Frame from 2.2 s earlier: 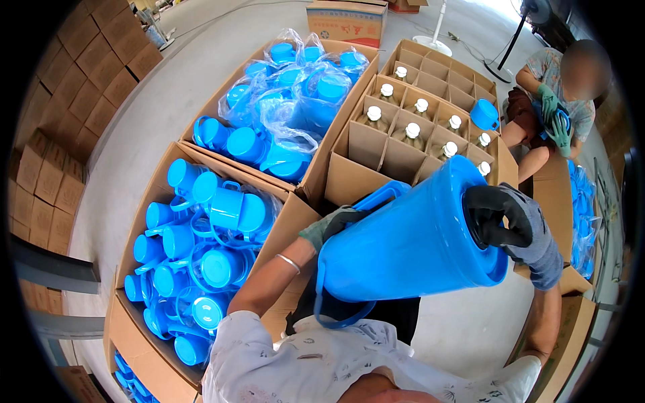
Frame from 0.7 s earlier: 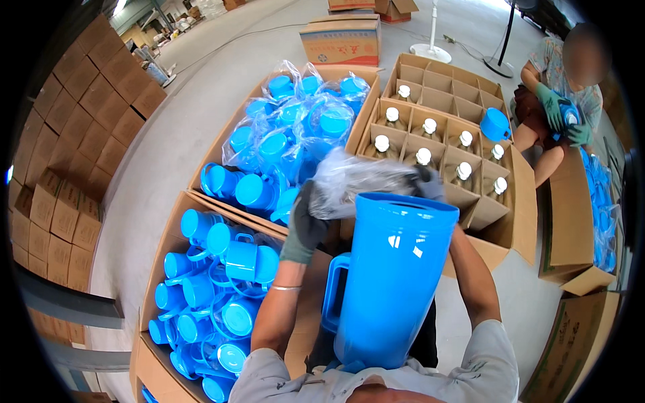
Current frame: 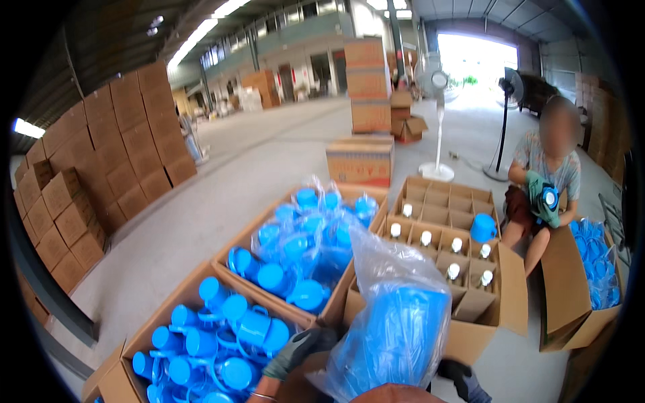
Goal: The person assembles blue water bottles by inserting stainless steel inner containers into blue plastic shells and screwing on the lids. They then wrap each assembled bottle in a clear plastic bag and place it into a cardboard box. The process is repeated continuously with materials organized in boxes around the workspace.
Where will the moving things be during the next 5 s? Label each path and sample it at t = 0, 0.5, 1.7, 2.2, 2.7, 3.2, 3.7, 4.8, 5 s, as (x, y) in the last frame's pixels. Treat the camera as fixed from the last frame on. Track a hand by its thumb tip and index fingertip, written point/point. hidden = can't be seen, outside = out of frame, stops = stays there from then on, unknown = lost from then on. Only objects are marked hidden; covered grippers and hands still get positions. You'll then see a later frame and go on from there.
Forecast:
blue thermos bottle: (395, 338) (371, 347) (308, 244) (323, 250) (329, 264) (332, 269) stops
clear plastic bag: (391, 302) (388, 334) (319, 258) (321, 258) (322, 269) (326, 275) stops
blue thermos shell with handle: (296, 265) (296, 265) (296, 265) (296, 265) (296, 265) (288, 262) (309, 234) (372, 382) (378, 384)
clear plastic bag: (293, 259) (293, 259) (293, 259) (293, 259) (293, 259) (286, 257) (308, 227) (365, 382) (371, 393)
blue cup cap: (295, 247) (295, 247) (295, 247) (295, 247) (295, 247) (292, 248) (285, 187) (385, 302) (393, 304)
blue screw-on thermos top: hidden hidden hidden hidden hidden hidden (297, 208) (379, 343) (386, 344)
left hand: (322, 347)/(331, 339) (343, 384)/(344, 369) (284, 247)/(298, 247) (315, 258)/(329, 258) (317, 240)/(318, 242) (321, 253)/(320, 243) (299, 196)/(288, 185) (375, 291)/(384, 287) (374, 299)/(385, 294)
right hand: (438, 376)/(434, 363) outside/(402, 367) (298, 241)/(290, 215) (341, 248)/(340, 231) (330, 287)/(331, 263) (332, 300)/(334, 283) (352, 306)/(357, 287) outside/(415, 354) (426, 389)/(426, 361)

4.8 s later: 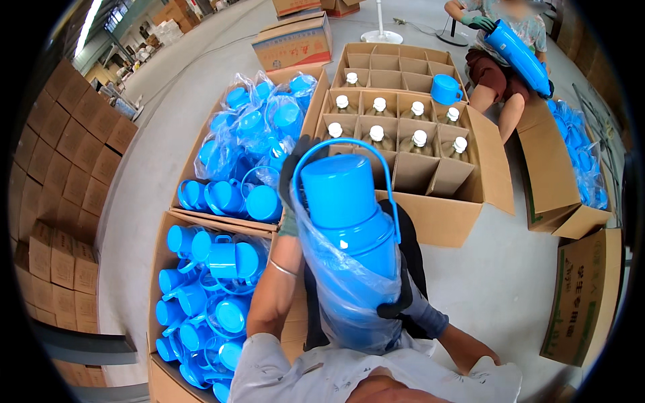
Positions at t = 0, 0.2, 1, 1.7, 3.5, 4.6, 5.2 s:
blue thermos shell with handle: (355, 287) (360, 290) (375, 282) (375, 282) (364, 275) (364, 275) (374, 285)
clear plastic bag: (348, 287) (356, 300) stops
blue cup cap: (339, 189) (349, 190) (325, 148) (285, 147) (274, 150) stops
blue screw-on thermos top: (350, 237) (357, 238) (374, 214) (374, 214) (359, 204) (355, 208) (376, 209)
left hand: (325, 177)/(336, 168) (325, 187)/(339, 178) (326, 157)/(313, 126) (283, 151)/(271, 142) (331, 191)/(336, 178) (331, 217)/(326, 188) (346, 243)/(345, 197)
right hand: (377, 313)/(393, 246) (416, 287)/(408, 251) (337, 146)/(333, 103) (396, 153)/(379, 142) (380, 181)/(373, 158) (377, 190)/(365, 164) (384, 181)/(370, 159)

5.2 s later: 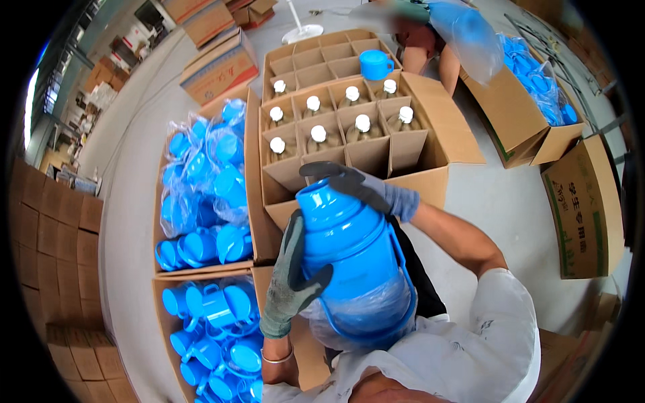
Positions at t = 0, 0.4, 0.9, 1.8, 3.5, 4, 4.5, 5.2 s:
blue thermos shell with handle: (360, 290) (353, 284) (343, 275) (351, 282) (351, 282) (351, 282) (365, 291) (379, 337)
blue screw-on thermos top: (335, 217) (316, 210) (300, 204) (289, 186) (261, 168) (318, 209) (336, 218) (364, 318)
silver inner flask with white stopper: (363, 130) (363, 130) (363, 130) (363, 130) (363, 130) (363, 130) (331, 182) (396, 246)
left hand: (315, 263)/(297, 220) (341, 259)/(287, 205) (322, 263)/(271, 213) (276, 198)/(259, 191) (265, 199)/(259, 189) (293, 229)/(285, 201) (322, 258)/(301, 226) (342, 246)/(327, 217)
right hand: (326, 192)/(307, 173) (313, 185)/(291, 184) (297, 189)/(277, 179) (303, 154)/(291, 148) (296, 139)/(289, 120) (309, 188)/(299, 165) (335, 191)/(316, 185) (401, 325)/(314, 264)

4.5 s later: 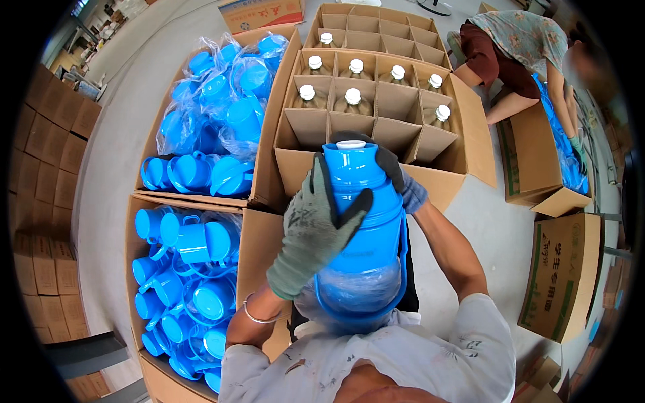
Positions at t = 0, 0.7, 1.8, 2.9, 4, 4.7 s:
blue thermos shell with handle: (360, 267) (371, 319) (388, 271) (385, 271) (381, 273) (365, 287)
clear plastic bag: (353, 294) hidden (361, 323) (362, 318) (357, 321) (355, 333)
blue screw-on thermos top: (358, 183) (414, 299) (431, 211) (421, 209) (415, 211) (372, 228)
silver inner flask with white stopper: (351, 147) (400, 234) hidden (429, 143) (423, 145) hidden
left hand: (330, 219)/(320, 179) (356, 214)/(350, 179) (369, 294)/(382, 256) (361, 270)/(365, 241) (349, 280)/(360, 255) (387, 299)/(422, 288)
right hand: (367, 156)/(344, 144) (430, 313)/(410, 223) (435, 176)/(422, 151) (420, 174)/(409, 149) (410, 183)/(399, 144) (353, 212)/(342, 182)

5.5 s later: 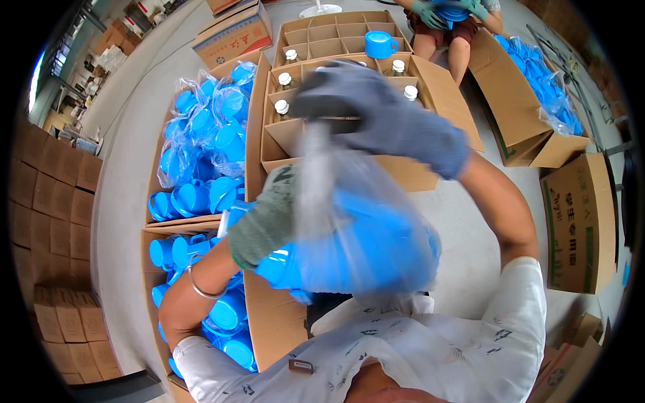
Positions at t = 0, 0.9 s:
blue thermos shell with handle: (353, 250) (323, 239)
clear plastic bag: (358, 217) (314, 213)
left hand: (323, 217)/(315, 184) (281, 226)/(273, 205)
right hand: (321, 156)/(299, 132) (388, 209)/(350, 182)

